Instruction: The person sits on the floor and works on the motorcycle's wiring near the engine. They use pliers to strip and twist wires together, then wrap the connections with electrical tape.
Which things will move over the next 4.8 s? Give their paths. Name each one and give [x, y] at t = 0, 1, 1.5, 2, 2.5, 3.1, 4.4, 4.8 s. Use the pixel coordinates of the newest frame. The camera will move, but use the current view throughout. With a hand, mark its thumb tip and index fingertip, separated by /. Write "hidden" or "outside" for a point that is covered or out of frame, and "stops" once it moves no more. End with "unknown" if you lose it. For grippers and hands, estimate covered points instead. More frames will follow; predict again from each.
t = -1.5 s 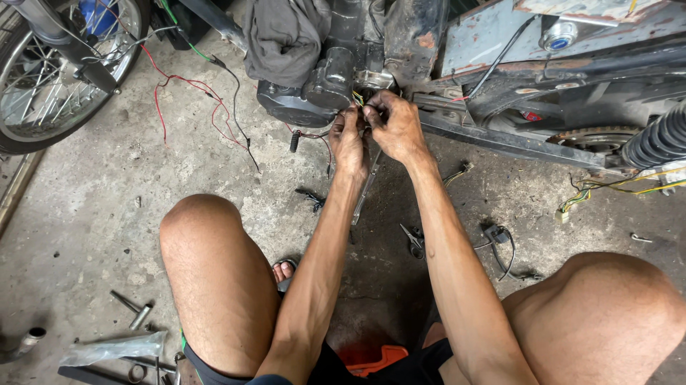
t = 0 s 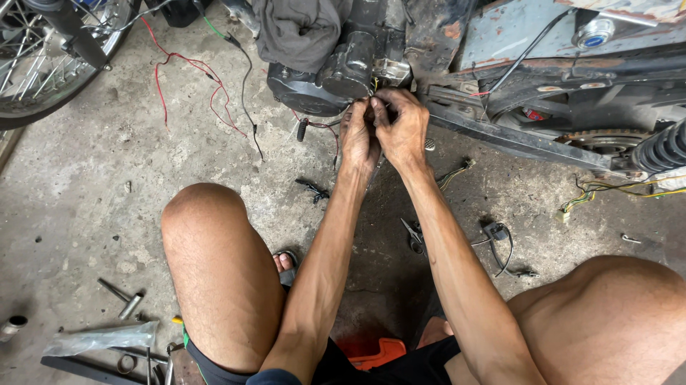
yellow and green wire bundle: [374, 84] [376, 84] [376, 85] [376, 87] [376, 88] [377, 87] [387, 78] [388, 80]
left hand: [368, 97]/[370, 101] [366, 97]/[370, 100] [372, 98]/[376, 100] [372, 95]/[372, 100] [375, 94]/[375, 104] [373, 95]/[377, 99] [388, 87]/[384, 96] [385, 89]/[387, 86]
right hand: [377, 99]/[375, 94] [381, 97]/[379, 94] [380, 96]/[376, 93] [377, 99]/[373, 96] [383, 100]/[379, 96] [384, 94]/[382, 92] [400, 89]/[400, 80] [400, 95]/[400, 88]

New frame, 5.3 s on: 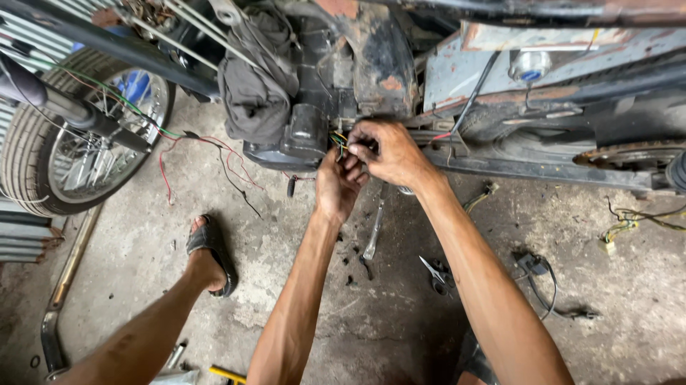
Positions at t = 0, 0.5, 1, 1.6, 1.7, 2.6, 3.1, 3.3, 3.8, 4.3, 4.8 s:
left hand: [340, 146]/[347, 154] [335, 152]/[342, 152] [335, 150]/[340, 149] [346, 151]/[347, 149] [350, 149]/[350, 149] [331, 152]/[337, 152] stops
right hand: [353, 152]/[351, 145] [350, 153]/[348, 147] [357, 142]/[356, 138] [351, 148]/[352, 143] [350, 148]/[352, 143] [345, 164]/[348, 156] [344, 164]/[337, 152] [344, 153]/[340, 149] [343, 154]/[341, 153] [349, 153]/[345, 150] [348, 149]/[343, 145]

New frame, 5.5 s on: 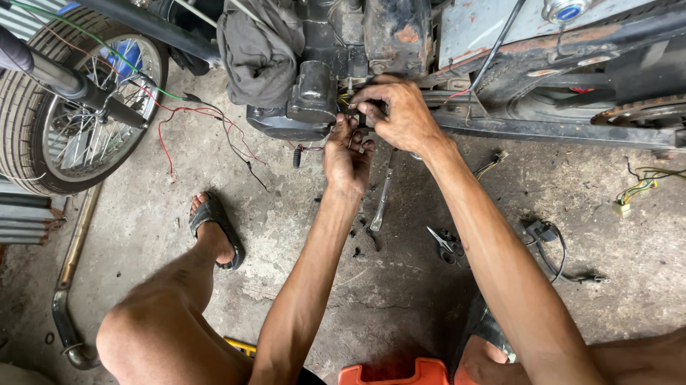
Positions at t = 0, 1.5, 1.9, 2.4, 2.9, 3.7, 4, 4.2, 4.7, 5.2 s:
left hand: [341, 114]/[347, 121] [352, 107]/[353, 107] [347, 112]/[349, 114] stops

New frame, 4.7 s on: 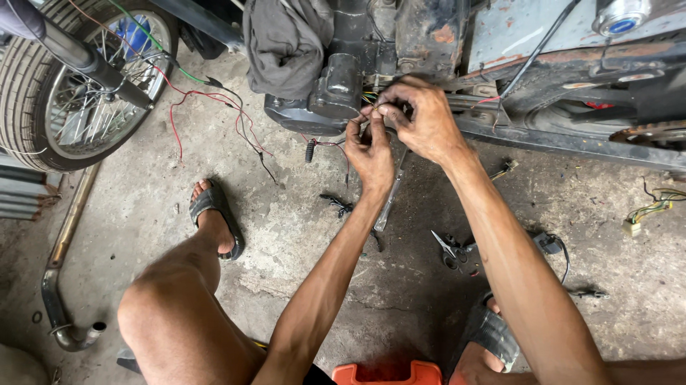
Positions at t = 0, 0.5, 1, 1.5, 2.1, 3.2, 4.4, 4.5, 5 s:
left hand: [376, 112]/[374, 109] [370, 112]/[373, 112] [374, 121]/[378, 121] [382, 182]/[386, 187] [379, 143]/[389, 142] [356, 127]/[369, 121] [371, 121]/[367, 118] [378, 119]/[365, 114] [360, 120]/[372, 119]
right hand: [383, 107]/[381, 105] [387, 103]/[378, 97] [370, 105]/[373, 101] [387, 115]/[375, 97] [372, 107]/[371, 104] [378, 99]/[374, 96] [380, 100]/[374, 97] [381, 100]/[375, 97] [396, 104]/[386, 97]

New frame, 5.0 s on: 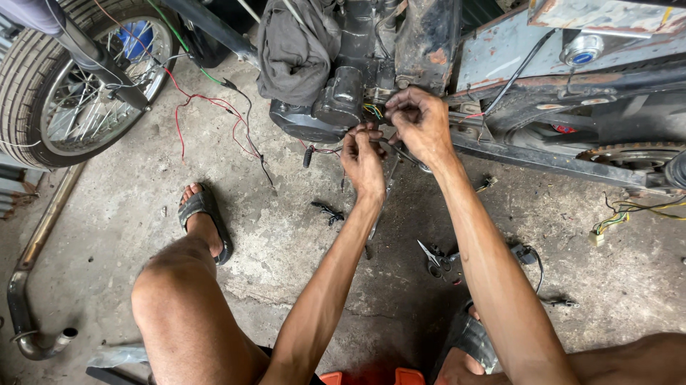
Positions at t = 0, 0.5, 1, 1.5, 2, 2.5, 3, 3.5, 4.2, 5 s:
left hand: [362, 128]/[373, 128] [364, 116]/[370, 130] [371, 114]/[376, 121] [374, 114]/[375, 124] [373, 116]/[374, 120] [376, 118]/[379, 122] [374, 128]/[371, 132] [376, 122]/[370, 123] [370, 124]/[370, 126] [369, 118]/[368, 124]
right hand: [396, 115]/[387, 108] [382, 120]/[378, 116] [384, 109]/[379, 110] [383, 109]/[386, 102] [380, 114]/[381, 106] [384, 119]/[377, 113] [376, 118]/[372, 112] [379, 123]/[373, 113] [377, 122]/[372, 115] [379, 116]/[376, 111]

